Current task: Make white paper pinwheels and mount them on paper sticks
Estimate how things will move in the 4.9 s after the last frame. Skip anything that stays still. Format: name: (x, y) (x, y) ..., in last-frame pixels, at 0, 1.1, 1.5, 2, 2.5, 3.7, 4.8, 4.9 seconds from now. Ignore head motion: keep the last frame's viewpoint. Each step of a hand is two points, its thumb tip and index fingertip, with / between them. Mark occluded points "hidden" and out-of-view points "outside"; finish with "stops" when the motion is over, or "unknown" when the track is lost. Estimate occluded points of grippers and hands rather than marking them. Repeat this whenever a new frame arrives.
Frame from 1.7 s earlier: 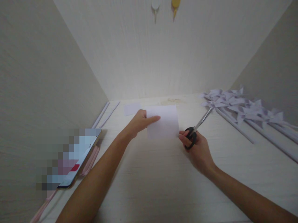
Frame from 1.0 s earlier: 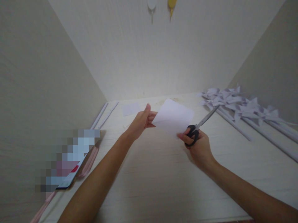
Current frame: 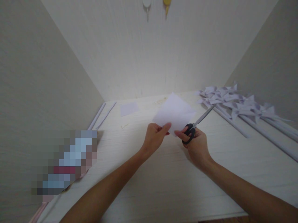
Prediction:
white paper square with diagonal creases: (174, 113) (155, 100) (156, 100) (156, 100) (157, 100) (157, 99) (162, 103) (163, 104)
black-handled scissors: (196, 125) (169, 138) (169, 138) (169, 139) (169, 138) (170, 137) (171, 134) (171, 134)
left hand: (172, 122)/(172, 132) (155, 108)/(158, 116) (156, 108)/(158, 116) (156, 109)/(158, 116) (156, 109)/(158, 117) (156, 108)/(160, 117) (161, 111)/(164, 122) (162, 112)/(165, 122)
right hand: (176, 131)/(183, 134) (165, 144)/(171, 156) (164, 144)/(171, 156) (163, 145)/(171, 155) (163, 145)/(172, 154) (163, 145)/(172, 152) (165, 143)/(173, 150) (165, 142)/(173, 149)

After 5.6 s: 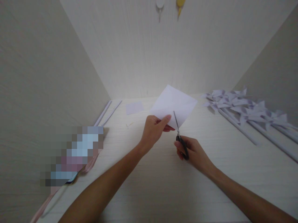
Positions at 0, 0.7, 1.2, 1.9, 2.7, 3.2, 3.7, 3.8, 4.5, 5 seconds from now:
white paper square with diagonal creases: (174, 107) (161, 100) (169, 116) (177, 115) (169, 109) (157, 99) (160, 101) stops
black-handled scissors: (179, 134) (174, 142) (199, 129) (199, 129) (196, 130) (175, 140) stops
left hand: (172, 115)/(174, 125) (161, 108)/(162, 111) (163, 114)/(163, 114) (169, 114)/(169, 114) (171, 117)/(169, 115) (161, 108)/(159, 107) (163, 110)/(161, 109) stops
right hand: (172, 142)/(180, 150) (168, 149)/(177, 157) (181, 134)/(185, 137) (180, 135)/(187, 136) (178, 136)/(184, 138) (173, 145)/(175, 156) (172, 146)/(176, 158) stops

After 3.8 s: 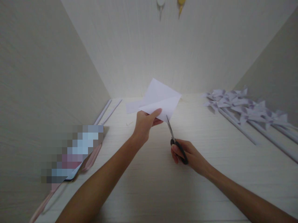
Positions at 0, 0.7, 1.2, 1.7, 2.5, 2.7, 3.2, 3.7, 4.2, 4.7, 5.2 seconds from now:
white paper square with diagonal creases: (160, 100) (161, 100) (161, 101) (161, 100) (161, 100) (162, 100) (161, 100) (162, 100) (166, 101) (167, 103) (169, 105)
left hand: (163, 110)/(161, 109) (163, 109)/(161, 109) (163, 109)/(161, 109) (163, 109)/(162, 109) (163, 109)/(162, 108) (163, 109)/(162, 109) (163, 109)/(162, 109) (165, 110)/(163, 112) (168, 113)/(165, 112) (169, 115)/(167, 113) (171, 116)/(169, 115)

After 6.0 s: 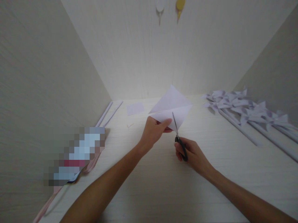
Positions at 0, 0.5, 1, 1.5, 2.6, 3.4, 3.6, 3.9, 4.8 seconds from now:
white paper square with diagonal creases: (172, 108) (172, 108) (150, 101) (173, 114) (193, 114) (191, 118) (187, 117) (183, 117) (157, 99)
black-handled scissors: (178, 136) (178, 136) (175, 139) (202, 128) (215, 128) (210, 129) (209, 128) (206, 129) (175, 136)
left hand: (172, 119)/(171, 117) (173, 119)/(171, 118) (159, 109)/(156, 107) (168, 115)/(167, 117) (175, 124)/(173, 126) (183, 126)/(179, 132) (181, 123)/(179, 134) (182, 132)/(178, 134) (161, 109)/(159, 107)
right hand: (173, 143)/(178, 151) (173, 143)/(179, 151) (171, 146)/(178, 154) (185, 133)/(189, 136) (190, 129)/(197, 134) (187, 132)/(194, 135) (186, 132)/(194, 135) (185, 133)/(192, 135) (174, 143)/(175, 153)

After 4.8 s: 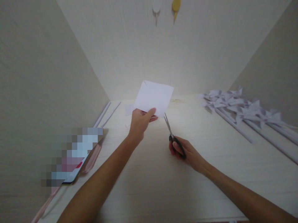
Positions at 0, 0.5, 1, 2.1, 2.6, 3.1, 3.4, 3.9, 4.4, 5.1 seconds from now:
left hand: (158, 108)/(156, 107) (161, 111)/(160, 112) (161, 111)/(160, 112) (162, 111)/(161, 110) (162, 111)/(161, 111) (162, 112)/(161, 110) (162, 111)/(161, 111) (162, 111)/(161, 111) (162, 111)/(161, 111) (162, 111)/(161, 108)

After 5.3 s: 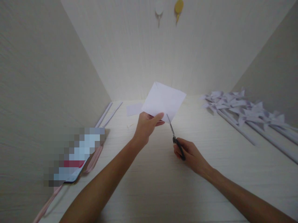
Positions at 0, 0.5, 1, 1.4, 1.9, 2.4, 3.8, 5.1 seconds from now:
white paper square with diagonal creases: (163, 102) (166, 106) (166, 105) (170, 107) (170, 108) (164, 107) (155, 127) (158, 134)
black-handled scissors: (174, 136) (176, 135) (175, 135) (177, 135) (177, 134) (175, 135) (175, 127) (181, 125)
left hand: (166, 113)/(164, 111) (169, 115)/(167, 113) (168, 115)/(166, 113) (171, 118)/(170, 116) (172, 118)/(170, 117) (168, 115)/(166, 113) (161, 131)/(158, 134) (155, 133)/(158, 128)
right hand: (172, 144)/(179, 152) (174, 143)/(179, 152) (173, 143)/(180, 152) (174, 141)/(179, 151) (174, 141)/(179, 152) (173, 142)/(178, 152) (164, 136)/(170, 136) (175, 125)/(173, 132)

